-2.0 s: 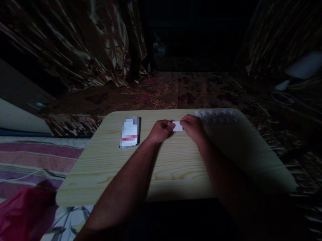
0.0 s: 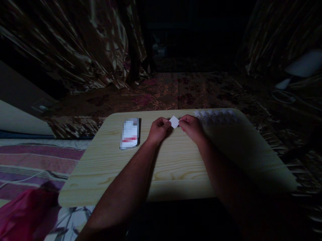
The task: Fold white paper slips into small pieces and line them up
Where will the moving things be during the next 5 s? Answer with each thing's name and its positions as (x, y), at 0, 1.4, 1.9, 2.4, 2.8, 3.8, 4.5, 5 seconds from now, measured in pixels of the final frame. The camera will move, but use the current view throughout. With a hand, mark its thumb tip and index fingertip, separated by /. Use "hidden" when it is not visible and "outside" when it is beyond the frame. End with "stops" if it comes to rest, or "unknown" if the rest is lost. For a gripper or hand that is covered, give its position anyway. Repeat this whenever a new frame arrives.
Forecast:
left hand: (172, 123)/(169, 125) (176, 127)/(172, 120) (176, 127)/(173, 121) (176, 124)/(175, 119) (177, 125)/(173, 120) (178, 127)/(175, 122) stops

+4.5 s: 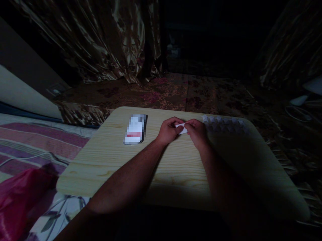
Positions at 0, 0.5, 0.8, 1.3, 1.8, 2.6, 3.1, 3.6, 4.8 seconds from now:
left hand: (184, 127)/(183, 124) (184, 127)/(182, 124) (184, 127)/(182, 124) (182, 126)/(182, 121) (180, 125)/(180, 120) (180, 124)/(179, 120) (178, 123)/(178, 119) (178, 122)/(177, 119) (180, 123)/(179, 120)
right hand: (186, 125)/(185, 125) (185, 125)/(184, 125) (185, 125)/(184, 126) (184, 126)/(183, 125) (184, 126)/(183, 125) (185, 126)/(183, 127) (185, 124)/(184, 124) (183, 125)/(183, 122) (180, 127)/(184, 120)

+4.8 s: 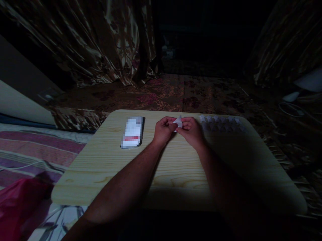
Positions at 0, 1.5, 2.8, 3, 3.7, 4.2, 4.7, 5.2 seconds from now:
left hand: (178, 125)/(177, 121) (176, 126)/(176, 123) (181, 129)/(179, 124) (181, 129)/(179, 124) (181, 130)/(180, 125) (183, 131)/(180, 126) (181, 127)/(178, 124) (180, 127)/(178, 123)
right hand: (177, 128)/(182, 121) (186, 128)/(182, 126) (183, 127)/(183, 126) (182, 127)/(183, 126) (183, 126)/(183, 127) (184, 126)/(183, 127) (184, 125)/(184, 125) (185, 123)/(185, 126)

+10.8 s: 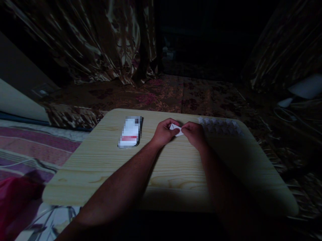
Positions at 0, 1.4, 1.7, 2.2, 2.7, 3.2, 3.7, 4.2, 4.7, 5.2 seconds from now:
white paper slip: (177, 129) (175, 127) (176, 127) (179, 124) stops
left hand: (181, 131)/(179, 126) (177, 127)/(174, 124) stops
right hand: (183, 130)/(182, 131) (184, 128)/(183, 129) (185, 125)/(184, 127) (185, 123)/(186, 123) (183, 125)/(183, 125) (183, 126)/(183, 125) (183, 127)/(183, 126) (183, 127)/(182, 126) stops

